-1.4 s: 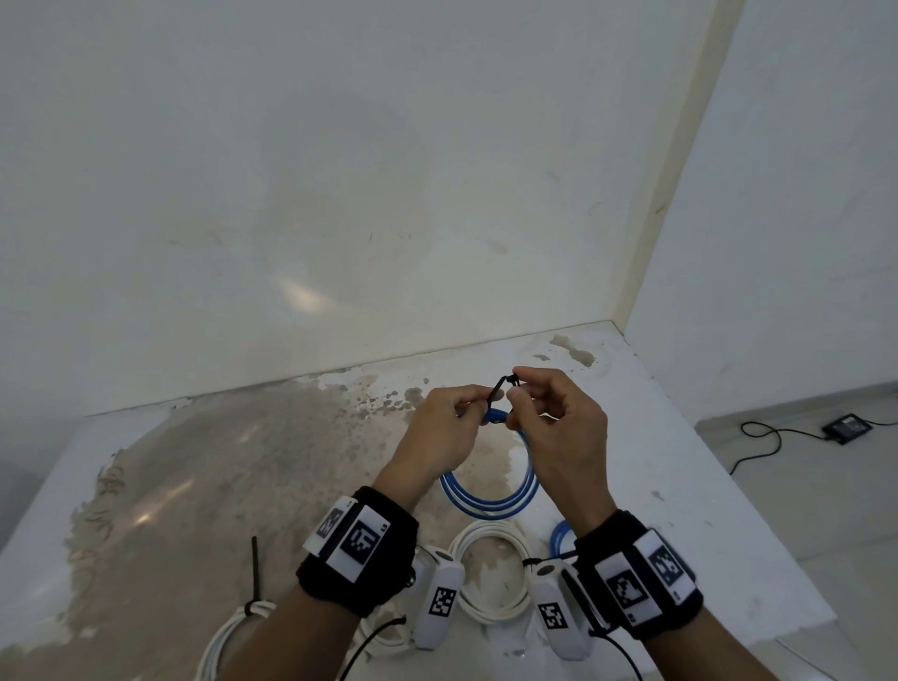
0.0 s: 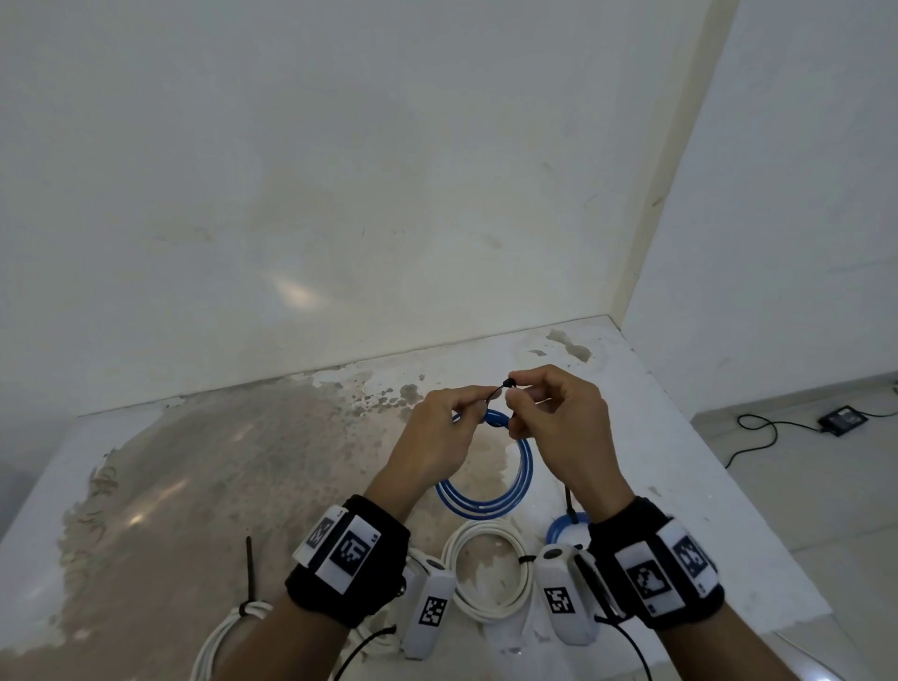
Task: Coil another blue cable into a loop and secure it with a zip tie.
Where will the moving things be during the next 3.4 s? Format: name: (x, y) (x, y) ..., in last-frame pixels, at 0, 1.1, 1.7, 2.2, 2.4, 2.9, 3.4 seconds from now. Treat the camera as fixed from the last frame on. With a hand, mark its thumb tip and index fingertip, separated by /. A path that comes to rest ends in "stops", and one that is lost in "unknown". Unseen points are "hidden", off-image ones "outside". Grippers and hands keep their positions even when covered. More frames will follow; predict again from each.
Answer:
coiled blue cable: (484, 466) (495, 473) (493, 466) (494, 475) (489, 475) (509, 467) (669, 520)
black zip tie: (501, 389) (508, 401) (517, 373) (514, 376) (509, 370) (474, 368) (640, 443)
left hand: (480, 396)/(502, 383) (492, 398)/(511, 404) (490, 393)/(514, 397) (508, 401)/(515, 421) (508, 397)/(509, 419) (477, 389)/(497, 415) (476, 485)/(485, 492)
right hand: (516, 391)/(512, 381) (524, 371)/(524, 374) (535, 339)/(534, 343) (525, 345)/(526, 352) (521, 337)/(520, 343) (507, 382)/(499, 377) (664, 462)/(652, 468)

